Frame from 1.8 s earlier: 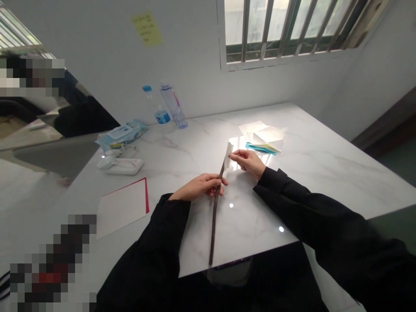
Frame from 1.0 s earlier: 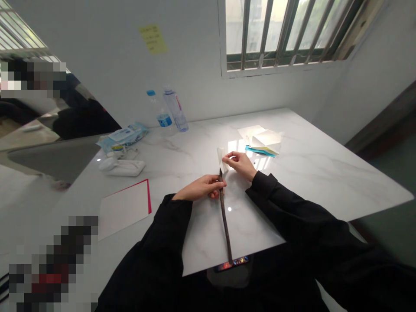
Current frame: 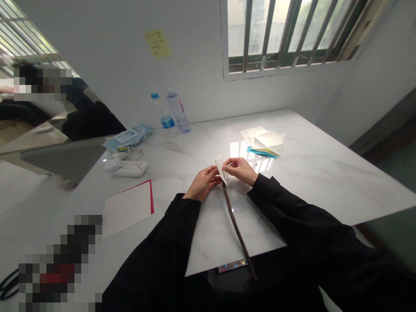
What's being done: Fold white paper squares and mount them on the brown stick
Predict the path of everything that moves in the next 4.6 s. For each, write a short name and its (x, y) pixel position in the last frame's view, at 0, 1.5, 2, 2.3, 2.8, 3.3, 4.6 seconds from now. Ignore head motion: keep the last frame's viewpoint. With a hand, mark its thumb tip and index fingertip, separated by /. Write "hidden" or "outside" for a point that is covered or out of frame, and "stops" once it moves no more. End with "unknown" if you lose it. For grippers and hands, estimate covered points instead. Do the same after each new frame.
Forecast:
brown stick: (236, 229) (206, 234) (211, 233) (212, 232) (216, 235) (195, 237) hidden
creased white paper square: (222, 169) (217, 167) (213, 165) (218, 165) (223, 160) (219, 163) (218, 172)
left hand: (223, 168)/(224, 169) (221, 169)/(216, 173) (210, 160)/(207, 169) (216, 162)/(214, 168) (216, 166)/(211, 162) (213, 162)/(209, 170) unknown
right hand: (222, 169)/(224, 170) (221, 167)/(224, 169) (231, 164)/(231, 164) (221, 173)/(230, 145) (232, 165)/(234, 145) (231, 166)/(227, 155) (228, 166)/(223, 159)

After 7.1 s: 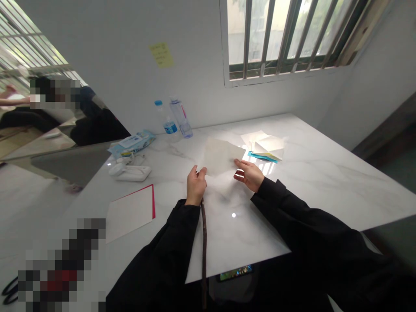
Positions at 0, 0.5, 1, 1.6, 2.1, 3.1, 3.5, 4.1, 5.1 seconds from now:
brown stick: (203, 243) (204, 240) (205, 240) (205, 240) (203, 240) (204, 237) (199, 229) (197, 236) (203, 211)
creased white paper square: (221, 159) (218, 157) (219, 162) (220, 162) (224, 161) (237, 154) (261, 132) (258, 143) (264, 143)
right hand: (231, 160)/(235, 163) (229, 169)/(231, 162) unknown

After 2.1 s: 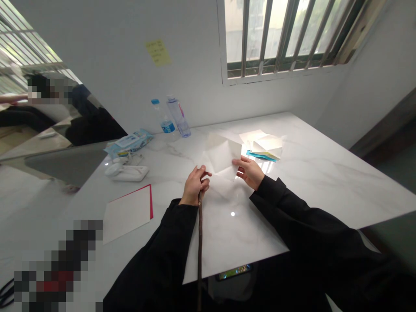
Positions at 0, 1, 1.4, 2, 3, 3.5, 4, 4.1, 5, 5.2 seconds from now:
brown stick: (200, 241) (201, 239) (195, 229) (190, 238) (202, 212) stops
creased white paper square: (222, 160) (235, 153) (259, 132) (257, 142) (263, 142) stops
smooth white paper square: (127, 212) (127, 212) (127, 212) (127, 212) (127, 212) (130, 207) (133, 200) (134, 198) (204, 167) (209, 167)
left hand: (208, 163)/(202, 171) (207, 167)/(205, 172) (205, 167)/(203, 172) (207, 169)/(206, 174) (151, 215)/(148, 200) (148, 210)/(149, 200) unknown
right hand: (230, 159)/(233, 159) (250, 150)/(250, 149) (263, 144)/(259, 139) (259, 148)/(258, 146) (220, 173)/(219, 176) (219, 199)/(210, 200) (205, 211)/(192, 208) (206, 205)/(195, 198) (218, 163)/(224, 170) (219, 161)/(222, 168)

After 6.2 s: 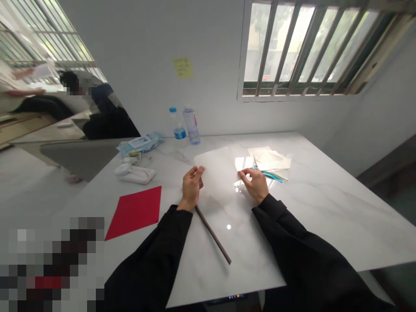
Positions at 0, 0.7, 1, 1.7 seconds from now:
smooth white paper square: (216, 170) (208, 176) (215, 174) (233, 171)
left hand: (204, 168)/(199, 174) (195, 173)/(198, 170) (200, 178)/(201, 175) (214, 184)/(211, 171)
right hand: (238, 172)/(238, 177) (234, 186)/(228, 185) (235, 179)/(234, 182) (242, 172)/(241, 171)

